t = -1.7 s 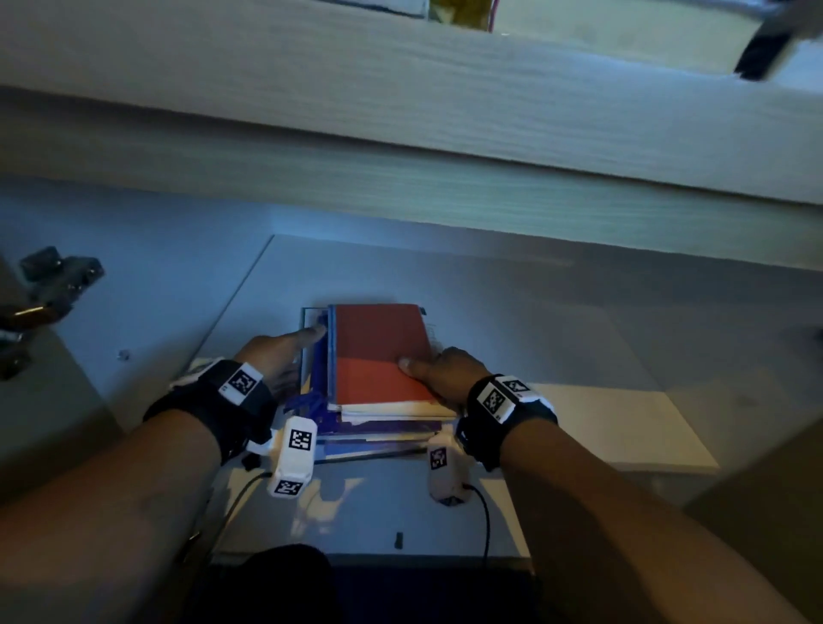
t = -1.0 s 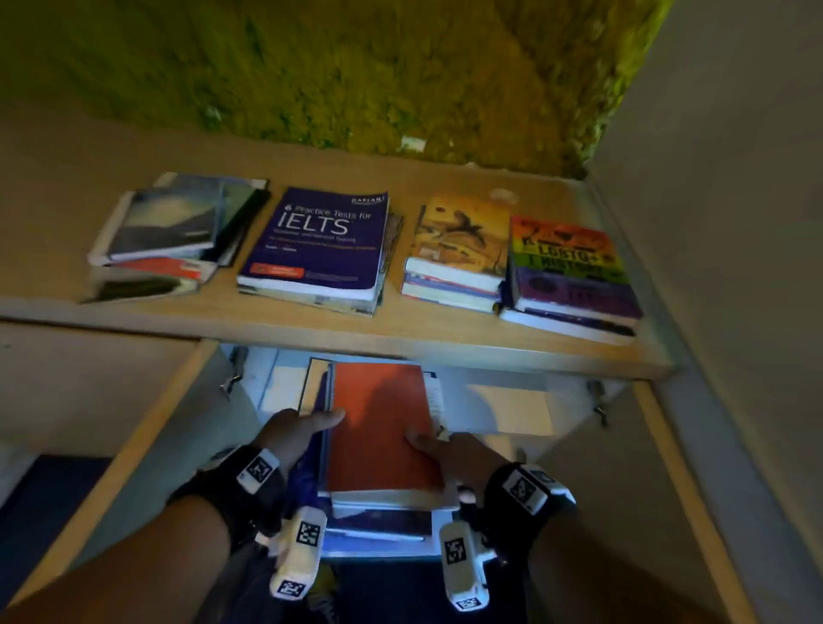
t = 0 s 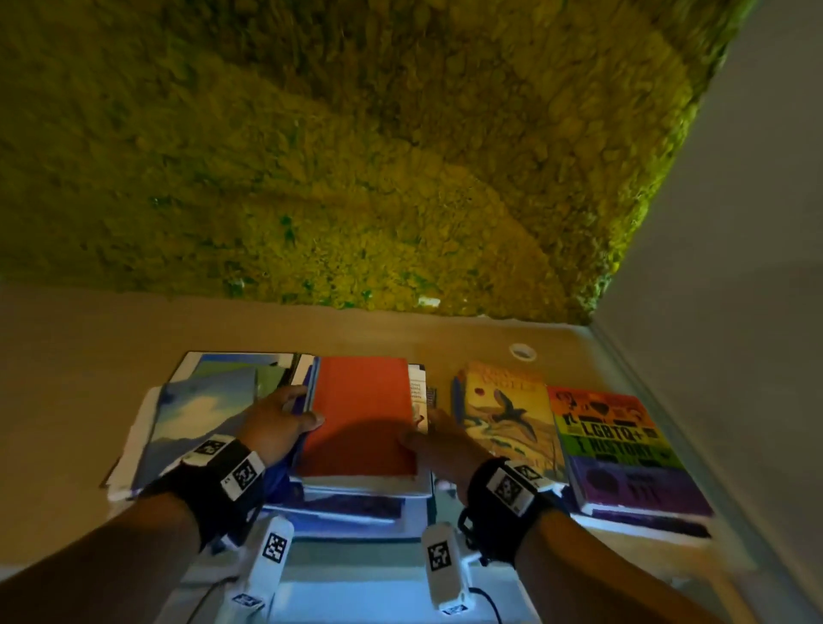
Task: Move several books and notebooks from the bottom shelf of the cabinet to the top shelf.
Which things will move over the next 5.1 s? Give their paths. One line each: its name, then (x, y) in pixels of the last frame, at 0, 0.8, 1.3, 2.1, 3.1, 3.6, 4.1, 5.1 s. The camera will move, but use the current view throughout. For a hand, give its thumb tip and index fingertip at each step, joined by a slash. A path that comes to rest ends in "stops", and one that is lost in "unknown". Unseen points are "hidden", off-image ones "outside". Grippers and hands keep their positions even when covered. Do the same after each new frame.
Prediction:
red spiral notebook: (359, 416) (355, 402) (315, 412) (302, 369) (293, 353) (301, 321) (369, 378) (374, 443)
thin white booklet: (369, 485) (385, 433) (422, 365) (358, 396) (419, 306) (387, 367) (387, 367) (385, 344)
purple Sun & Moon Signs book: (337, 506) (351, 472) stops
blue picture folder with white border: (360, 526) (403, 478) stops
left hand: (324, 412)/(309, 386) (336, 408)/(320, 386) (293, 414)/(299, 408) (287, 394)/(285, 374) (262, 367)/(265, 352) (298, 335)/(296, 314) (340, 378)/(328, 357) (354, 416)/(340, 392)
right hand: (398, 428)/(406, 419) (411, 401)/(395, 382) (424, 379)/(419, 373) (393, 390)/(392, 387) (394, 300)/(414, 315) (344, 344)/(333, 349) (397, 368)/(383, 357) (396, 418)/(395, 422)

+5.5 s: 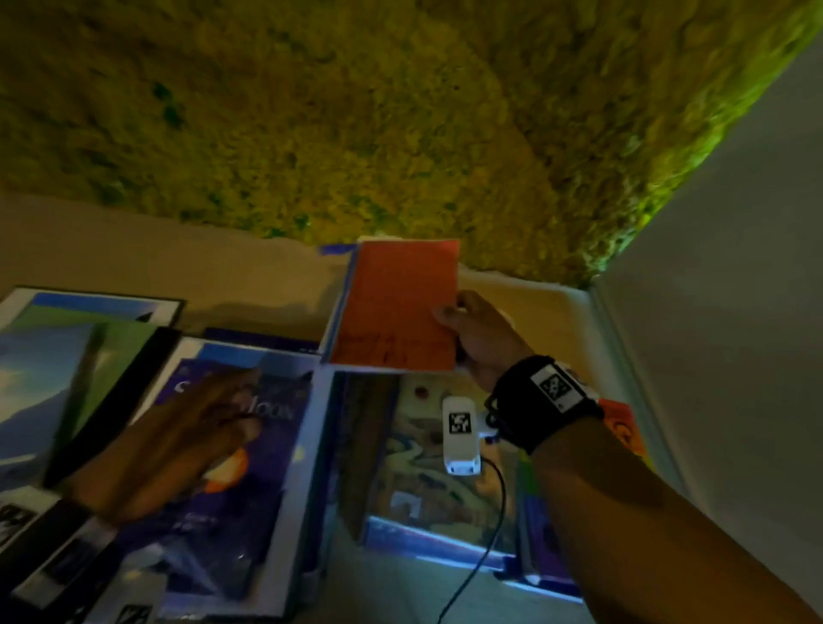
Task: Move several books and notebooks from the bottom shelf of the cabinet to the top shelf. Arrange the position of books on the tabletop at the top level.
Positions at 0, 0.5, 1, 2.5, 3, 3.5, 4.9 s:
red spiral notebook: (399, 305) (453, 311) (445, 311) stops
purple Sun & Moon Signs book: (225, 470) (225, 470) (225, 470) (214, 409) (294, 276) (291, 293) hidden
yellow Strange Angels book: (437, 463) (437, 463) (437, 463) (437, 463) (437, 463) (437, 463) (322, 267)
left hand: (253, 443)/(257, 386) (290, 459)/(260, 422) (339, 421)/(310, 377) (177, 379)/(198, 342) (272, 311)/(251, 269) (261, 340)/(244, 295) (286, 275)/(286, 240)
right hand: (430, 305)/(429, 303) (477, 311)/(481, 322) (480, 282)/(476, 290) (275, 422)/(277, 406) (329, 280)/(326, 301) (301, 322)/(323, 318) (344, 303)/(352, 303)

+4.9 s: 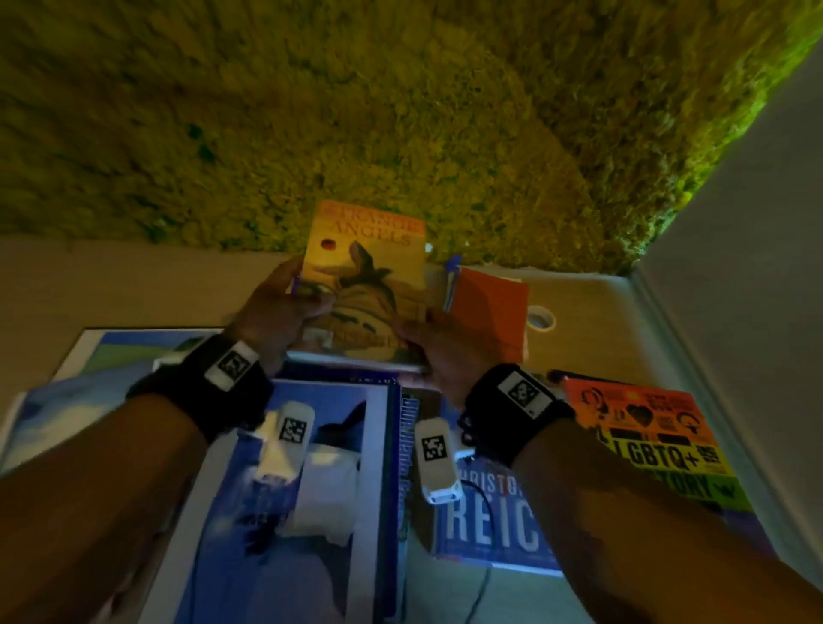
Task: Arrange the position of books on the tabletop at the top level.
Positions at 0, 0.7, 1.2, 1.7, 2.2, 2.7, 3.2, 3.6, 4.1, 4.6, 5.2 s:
blue picture folder with white border: (283, 502) (283, 502) (283, 502) (283, 502) (283, 502) (283, 502) (283, 502) (283, 502) (283, 502) (334, 489) (373, 503)
yellow Strange Angels book: (363, 283) (334, 293) (327, 343) stops
blue Christopher Reich book: (495, 495) (495, 495) (504, 460) (501, 447) (387, 347) (328, 277) stops
left hand: (333, 296)/(329, 261) (319, 365)/(316, 296) (470, 422)/(457, 376) (491, 431)/(477, 389) (373, 325)/(346, 291) (331, 283)/(296, 253) (322, 289)/(287, 258) (316, 290)/(284, 261) (316, 315)/(256, 282) (282, 480)/(253, 439) (325, 555)/(285, 486)
right hand: (391, 317)/(396, 316) (354, 324)/(364, 336) (528, 378)/(532, 394) (497, 413)/(506, 410) (420, 364)/(421, 346) (352, 285)/(359, 298) (364, 292)/(362, 304) (359, 291)/(366, 292) (384, 353)/(382, 350) (377, 499)/(393, 476) (458, 483)/(443, 490)

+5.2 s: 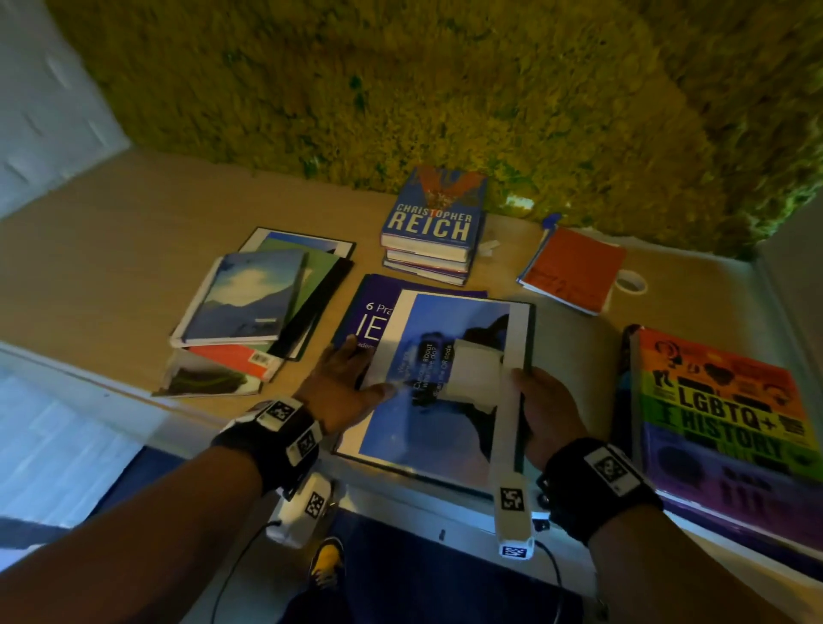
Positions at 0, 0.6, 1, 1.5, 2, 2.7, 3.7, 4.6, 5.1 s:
blue picture folder with white border: (440, 383) (391, 353) (340, 299) (340, 299) (340, 299) (340, 299) (340, 299) (348, 270) (431, 293)
blue picture folder with white border: (298, 243) (298, 243) (298, 243) (298, 243) (199, 252) outside (417, 372) (400, 340) (489, 360)
blue mountain-cover notebook: (244, 296) (244, 296) (269, 307) (265, 297) (280, 295) (275, 271) (251, 270) stops
light green notebook with black spine: (312, 289) (312, 289) (312, 289) (320, 276) (321, 271) (314, 264) stops
white notebook: (195, 305) (195, 305) (207, 309) (192, 291) (210, 289) (183, 299) (238, 273) stops
orange-red folder: (238, 360) (238, 360) (238, 360) (245, 353) (201, 327) (135, 280) (159, 291) stops
left hand: (401, 380)/(377, 348) (275, 296)/(277, 296) (234, 286)/(221, 281) (220, 270)/(209, 287) (158, 253)/(150, 267) outside (377, 357)/(361, 330) (363, 335)/(349, 301) (461, 383)/(456, 345)
right hand: (513, 376)/(500, 380) (461, 340)/(454, 346) (376, 288)/(382, 279) (243, 319)/(280, 297) (263, 331)/(293, 309) (175, 281)/(190, 256) (466, 369)/(488, 368) (433, 347)/(439, 347) (534, 376)/(541, 363)

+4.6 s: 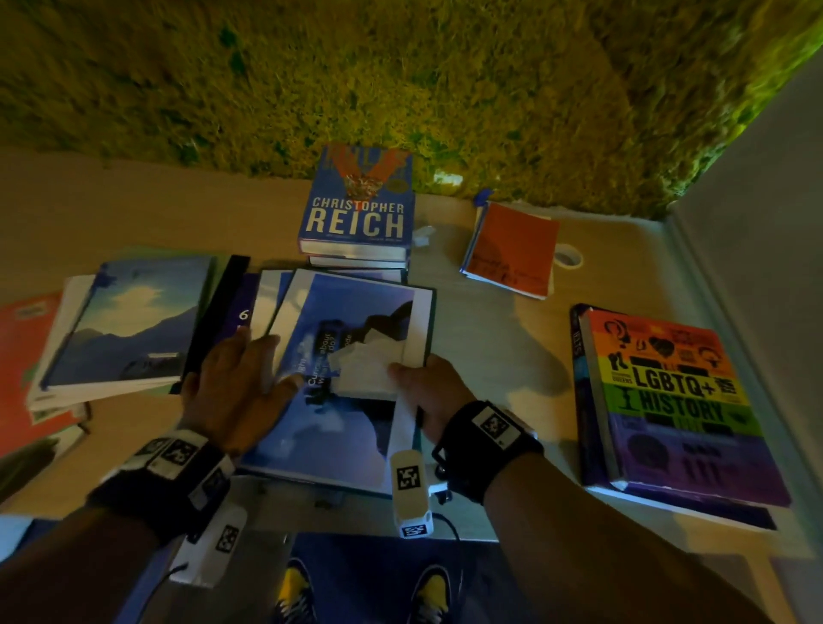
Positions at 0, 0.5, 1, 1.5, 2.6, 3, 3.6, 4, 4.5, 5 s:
blue picture folder with white border: (267, 309) (377, 317) (477, 304) stops
blue picture folder with white border: (347, 373) (452, 385) (465, 399) (489, 360) stops
purple IELTS practice book: (242, 315) (242, 315) (242, 315) (242, 315) (303, 379) (335, 402) (426, 380) (414, 386) (410, 395) (317, 379)
glossy Bernos magazine: hidden hidden hidden hidden hidden (215, 369) (281, 393) (271, 391) (189, 347) (100, 342)
dark green folder: hidden hidden hidden hidden hidden (227, 292) (235, 300) (231, 302) (122, 226) (22, 243)
left hand: (300, 374)/(273, 331) (428, 415)/(412, 365) (440, 445)/(428, 407) (443, 435)/(433, 393) (263, 409)/(246, 360) (288, 409)/(267, 371) (245, 418)/(216, 361) (216, 392)/(215, 396) (81, 312)/(81, 293) outside
right hand: (385, 368)/(390, 364) (499, 383)/(502, 366) (491, 428)/(523, 380) (462, 401)/(473, 359) (347, 354)/(374, 330) (380, 360)/(375, 347) (468, 342)/(467, 324) (458, 352)/(459, 335) (459, 361)/(457, 346) (355, 336)/(352, 322)

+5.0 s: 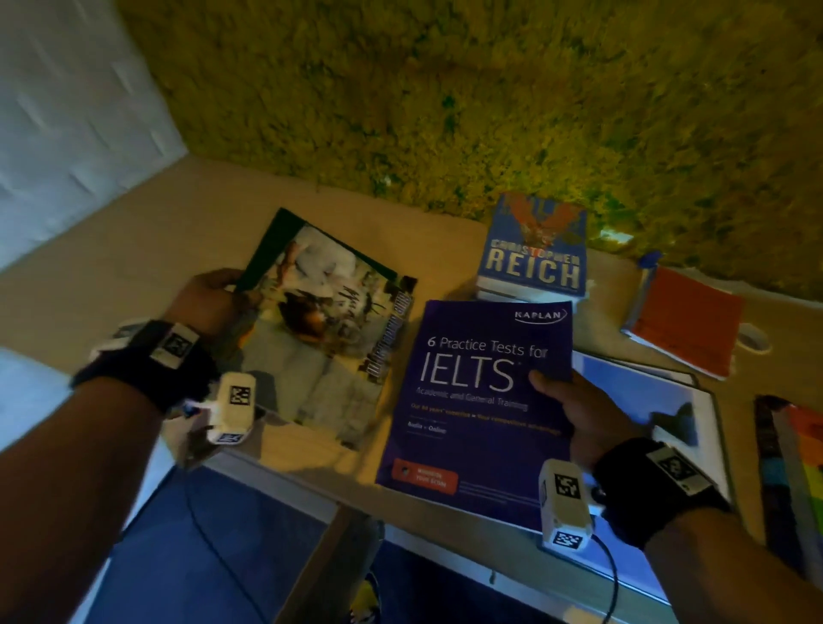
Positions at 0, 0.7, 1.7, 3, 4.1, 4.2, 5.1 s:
purple IELTS practice book: (482, 405) (443, 404) (436, 399) stops
glossy Bernos magazine: (321, 332) (329, 343) (371, 375) (488, 384) (385, 236) (382, 231) (368, 233)
dark green folder: (274, 244) (278, 279) (300, 317) (300, 317) (300, 317) (300, 317) (331, 368)
left hand: (261, 296)/(262, 290) (322, 333)/(306, 317) (324, 344)/(336, 330) (451, 361)/(473, 347) (310, 273)/(311, 252) (319, 271)/(322, 245) (283, 327)/(259, 307)
right hand: (527, 374)/(523, 360) (492, 330)/(515, 318) (428, 390)/(432, 403) (551, 379)/(537, 379) (429, 229)/(429, 228) (420, 219)/(419, 222) (366, 334)/(384, 327)

